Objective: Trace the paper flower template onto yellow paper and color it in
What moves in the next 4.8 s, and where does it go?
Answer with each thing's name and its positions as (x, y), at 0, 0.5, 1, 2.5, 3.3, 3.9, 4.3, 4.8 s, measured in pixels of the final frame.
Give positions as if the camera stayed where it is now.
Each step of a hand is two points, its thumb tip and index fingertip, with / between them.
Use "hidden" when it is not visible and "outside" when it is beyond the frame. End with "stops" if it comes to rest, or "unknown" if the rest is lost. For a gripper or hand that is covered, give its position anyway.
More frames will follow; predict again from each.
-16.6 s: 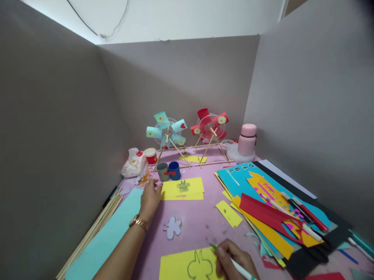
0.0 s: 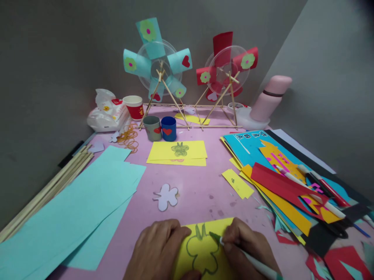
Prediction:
green marker with white barrel: (245, 257) (255, 255) (258, 250) (252, 266) (256, 262) (263, 258) (258, 261) (260, 260)
left hand: (196, 270)/(189, 235) (195, 272)/(188, 235) (189, 263)/(195, 235) (200, 268)/(198, 238) (195, 266)/(198, 238) (195, 265)/(198, 238) unknown
right hand: (225, 243)/(231, 252) (228, 241)/(234, 249) (223, 227)/(226, 229) (223, 248)/(225, 253) (224, 248)/(229, 252) (229, 244)/(235, 248) (225, 247)/(231, 251) (228, 249)/(236, 253)

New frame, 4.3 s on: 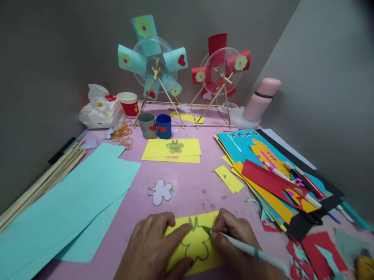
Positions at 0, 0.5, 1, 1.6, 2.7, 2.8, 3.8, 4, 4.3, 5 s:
green marker with white barrel: (244, 247) (246, 246) (246, 247) (252, 246) (218, 263) (217, 264) (220, 260) (221, 260) (224, 258) (225, 258)
right hand: (215, 237)/(220, 240) (217, 238)/(225, 241) (218, 237)/(223, 241) (222, 235)/(227, 239) (199, 253)/(199, 261) (198, 253)/(198, 262) (198, 243)/(198, 253) (198, 241)/(201, 251) (201, 239)/(205, 249) (202, 240)/(205, 251)

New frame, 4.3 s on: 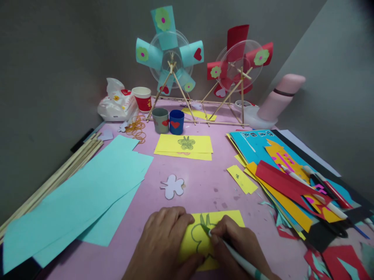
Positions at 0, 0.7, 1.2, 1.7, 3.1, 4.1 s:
green marker with white barrel: (237, 257) (238, 257) (233, 260) (231, 265) (252, 255) (237, 263)
right hand: (213, 235)/(216, 246) (214, 236)/(217, 247) (211, 242)/(210, 251) (209, 252)/(205, 261) (218, 237)/(227, 249) (210, 246)/(211, 253)

